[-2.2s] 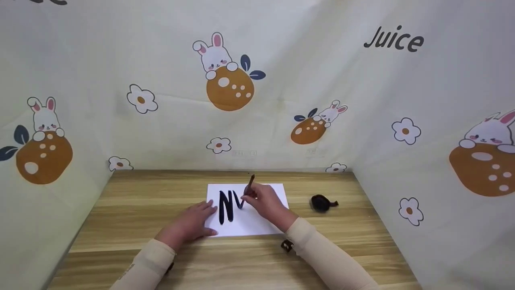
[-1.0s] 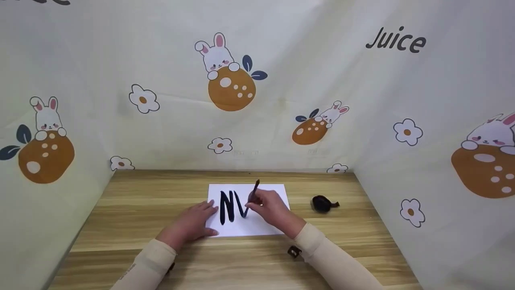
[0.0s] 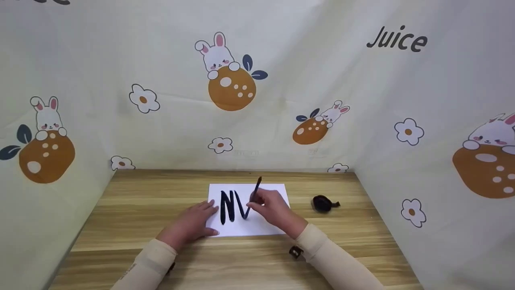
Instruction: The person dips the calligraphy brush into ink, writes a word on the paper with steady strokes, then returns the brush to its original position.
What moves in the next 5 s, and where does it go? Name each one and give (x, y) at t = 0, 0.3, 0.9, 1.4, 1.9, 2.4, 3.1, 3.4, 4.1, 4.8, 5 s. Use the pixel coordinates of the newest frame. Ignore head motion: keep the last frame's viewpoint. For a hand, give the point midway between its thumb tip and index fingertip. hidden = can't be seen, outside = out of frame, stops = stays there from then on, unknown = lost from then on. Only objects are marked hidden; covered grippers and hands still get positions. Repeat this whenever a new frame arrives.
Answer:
dark calligraphy brush: (253, 197) (254, 194) (254, 191) (254, 186) (254, 183) (253, 180) (254, 178) (254, 175) stops
right hand: (245, 206) (245, 205) (245, 203) (246, 198) (245, 194) (246, 191) (247, 186) (247, 184) (247, 180) stops

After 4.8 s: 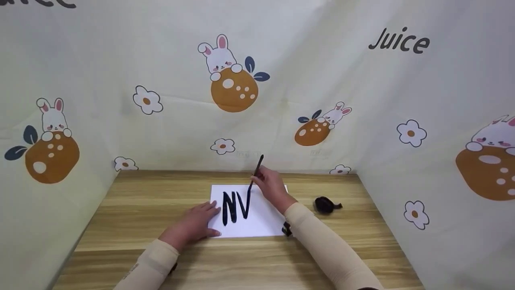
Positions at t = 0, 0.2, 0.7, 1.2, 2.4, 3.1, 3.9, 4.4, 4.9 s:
dark calligraphy brush: (255, 173) (256, 173) (257, 173) (261, 171) (262, 178) (260, 180) stops
right hand: (249, 179) (249, 179) (251, 179) (254, 176) (255, 183) (253, 187) (254, 189) stops

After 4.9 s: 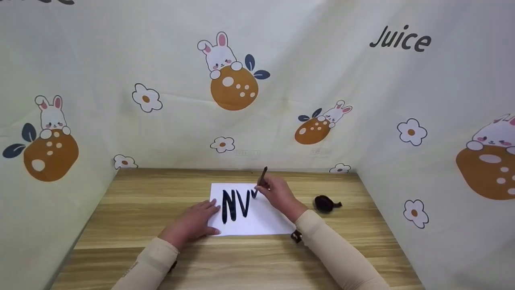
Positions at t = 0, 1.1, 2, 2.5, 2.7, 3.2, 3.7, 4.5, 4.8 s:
dark calligraphy brush: (261, 182) (260, 187) (262, 192) (263, 195) (262, 196) (263, 196) (266, 193) (273, 184) (272, 183)
right hand: (254, 190) (254, 195) (255, 201) (256, 204) (255, 204) (256, 206) (258, 202) (264, 190) (263, 189)

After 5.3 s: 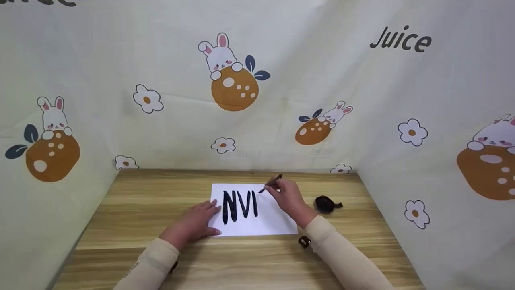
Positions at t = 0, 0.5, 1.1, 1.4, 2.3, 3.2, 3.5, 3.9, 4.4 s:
dark calligraphy brush: (270, 184) (268, 184) (268, 188) (267, 189) (268, 193) (269, 195) (270, 196) (270, 196) (274, 188)
right hand: (262, 189) (260, 190) (260, 194) (260, 195) (261, 199) (261, 203) (261, 204) (262, 205) (265, 196)

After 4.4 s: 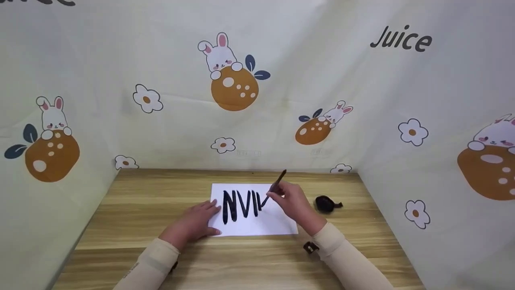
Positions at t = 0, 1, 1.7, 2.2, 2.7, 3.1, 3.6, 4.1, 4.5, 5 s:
right hand: (265, 196) (266, 185) (266, 185) (268, 187) (269, 190) (270, 191) (270, 193) (268, 195) (264, 198) (260, 198)

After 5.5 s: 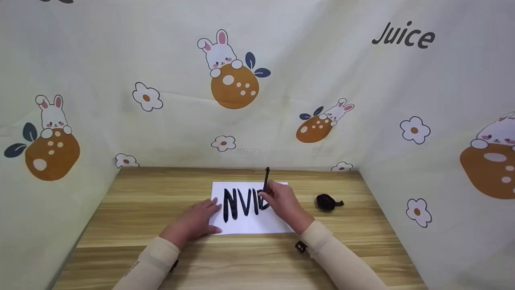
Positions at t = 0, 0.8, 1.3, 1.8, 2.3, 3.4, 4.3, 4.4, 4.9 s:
dark calligraphy brush: (265, 188) (267, 186) (269, 184) (277, 179) (286, 175) (286, 179) stops
right hand: (258, 196) (259, 194) (261, 193) (267, 187) (277, 183) stops

